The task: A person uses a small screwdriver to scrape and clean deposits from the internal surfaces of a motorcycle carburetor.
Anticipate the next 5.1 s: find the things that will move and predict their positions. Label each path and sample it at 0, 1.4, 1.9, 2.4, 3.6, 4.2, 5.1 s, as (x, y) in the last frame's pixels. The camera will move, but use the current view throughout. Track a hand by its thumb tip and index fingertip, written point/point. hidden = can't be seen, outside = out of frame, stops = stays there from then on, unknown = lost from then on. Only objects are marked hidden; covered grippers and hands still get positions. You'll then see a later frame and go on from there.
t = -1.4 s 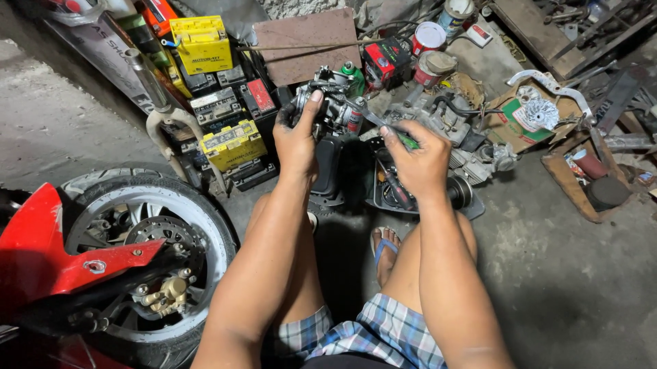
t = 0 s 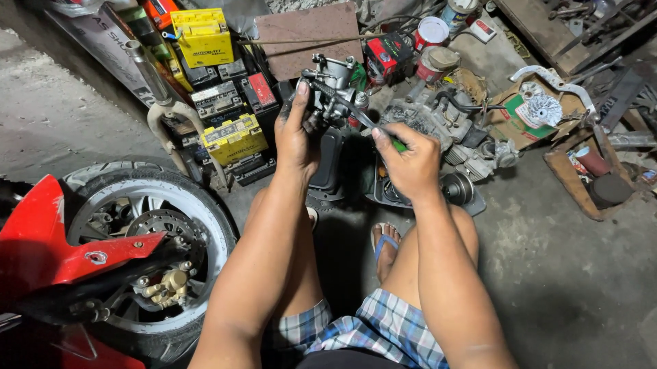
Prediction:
small brush with green and gray handle: (365, 121) (381, 115) (381, 113) (373, 121) (371, 119) (364, 120) (353, 123)
left hand: (307, 77)/(311, 85) (320, 84)/(313, 89) (329, 90)/(319, 93) (319, 86)/(316, 90) (324, 92)/(304, 85) (304, 82)/(303, 84) (298, 82)/(307, 88)
right hand: (375, 131)/(373, 136) (394, 123)/(396, 128) (389, 125)/(391, 126) (383, 132)/(387, 134) (376, 130)/(379, 131) (382, 134)/(379, 140) (366, 136)/(370, 141)

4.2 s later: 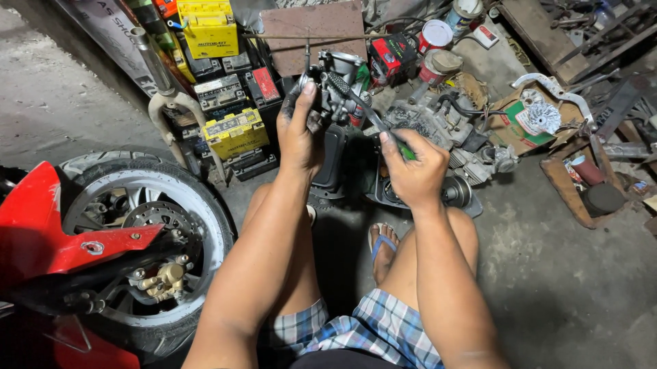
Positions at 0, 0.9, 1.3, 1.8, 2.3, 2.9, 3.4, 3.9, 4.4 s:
metal carburetor: (331, 87) (335, 86) (330, 86) (316, 84) (308, 81) (312, 83) (308, 78) (313, 82) (310, 84)
small brush with green and gray handle: (374, 119) (363, 122) (361, 120) (361, 122) (358, 124) (365, 128) (362, 128) (369, 122) (366, 120)
left hand: (316, 78)/(314, 80) (311, 77)/(318, 85) (310, 75)/(317, 83) (297, 74)/(300, 86) (287, 74)/(289, 87) (287, 82)/(294, 69) (278, 78)/(293, 67) (298, 83)/(305, 79) (298, 83)/(297, 83)
right hand: (391, 134)/(388, 140) (375, 135)/(379, 140) (373, 134)/(375, 139) (371, 134)/(376, 138) (369, 137)/(373, 141) (373, 143)/(378, 140) (374, 145)/(382, 139) (378, 134)/(386, 131) (374, 133)/(381, 131)

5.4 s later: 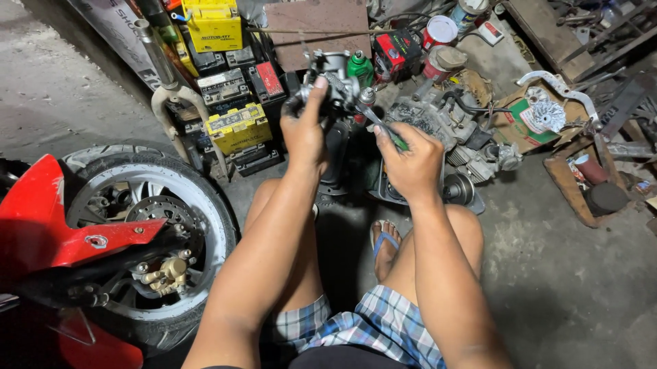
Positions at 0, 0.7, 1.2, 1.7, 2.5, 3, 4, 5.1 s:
small brush with green and gray handle: (372, 117) (382, 113) (381, 112) (385, 115) (375, 123) (378, 116) stops
left hand: (326, 76)/(311, 89) (334, 77)/(314, 79) (336, 78)/(320, 79) (325, 75)/(299, 74) (319, 70)/(304, 72) (321, 72)/(310, 70) (329, 71)/(322, 78) (326, 66)/(324, 70)
right hand: (379, 128)/(383, 131) (393, 125)/(396, 127) (393, 123)/(393, 126) (393, 126)/(396, 127) (388, 137)/(390, 139) (391, 127)/(391, 131) (390, 128)/(394, 135) (395, 128)/(396, 135)

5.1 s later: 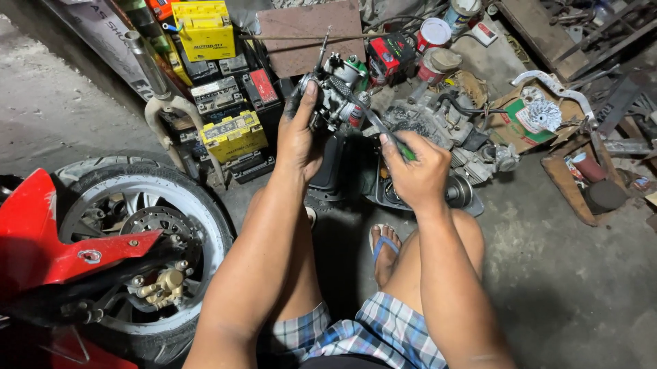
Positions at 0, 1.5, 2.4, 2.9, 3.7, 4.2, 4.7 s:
left hand: (317, 75)/(315, 78) (321, 83)/(308, 83) (320, 90)/(298, 88) (322, 92)/(295, 82) (319, 90)/(299, 82) (312, 89)/(298, 81) (315, 91)/(305, 82)
right hand: (389, 135)/(390, 142) (395, 136)/(397, 143) (388, 135)/(393, 136) (396, 134)/(401, 138) (396, 135)/(400, 141) (399, 136)/(403, 139) (399, 137)/(405, 140)

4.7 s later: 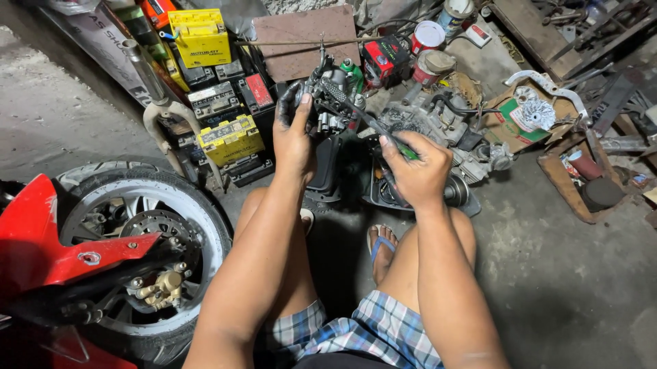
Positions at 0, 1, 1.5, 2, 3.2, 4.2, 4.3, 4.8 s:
metal carburetor: (325, 99) (318, 106) (313, 106) (315, 111) (322, 104) (314, 108) stops
small brush with green and gray handle: (374, 123) (370, 131) stops
left hand: (306, 95)/(297, 86) (298, 101)/(291, 95) (292, 102)/(286, 96) (294, 107)/(284, 98) (302, 105)/(293, 98) (299, 106)/(283, 101) stops
right hand: (387, 137)/(393, 140) (381, 144)/(387, 143) (379, 149)/(385, 149) (375, 145)/(380, 148) (378, 145)/(383, 149) (380, 145)/(383, 155) stops

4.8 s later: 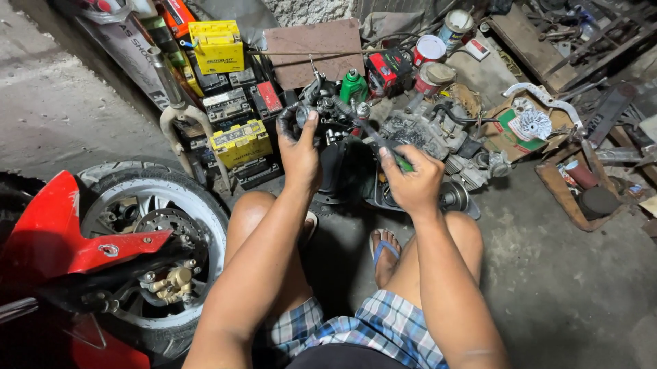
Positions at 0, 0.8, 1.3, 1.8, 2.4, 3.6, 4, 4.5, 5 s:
small brush with green and gray handle: (375, 136) (379, 131) (381, 130) (389, 131) (385, 129) (388, 128) (389, 128) (387, 128) (379, 133)
right hand: (385, 149)/(391, 159) (387, 146)/(391, 156) (390, 145)/(391, 156) (398, 145)/(402, 154) (397, 145)/(402, 152) (399, 144)/(402, 154) (400, 143)/(403, 153) (399, 143)/(402, 153) (390, 147)/(392, 156)

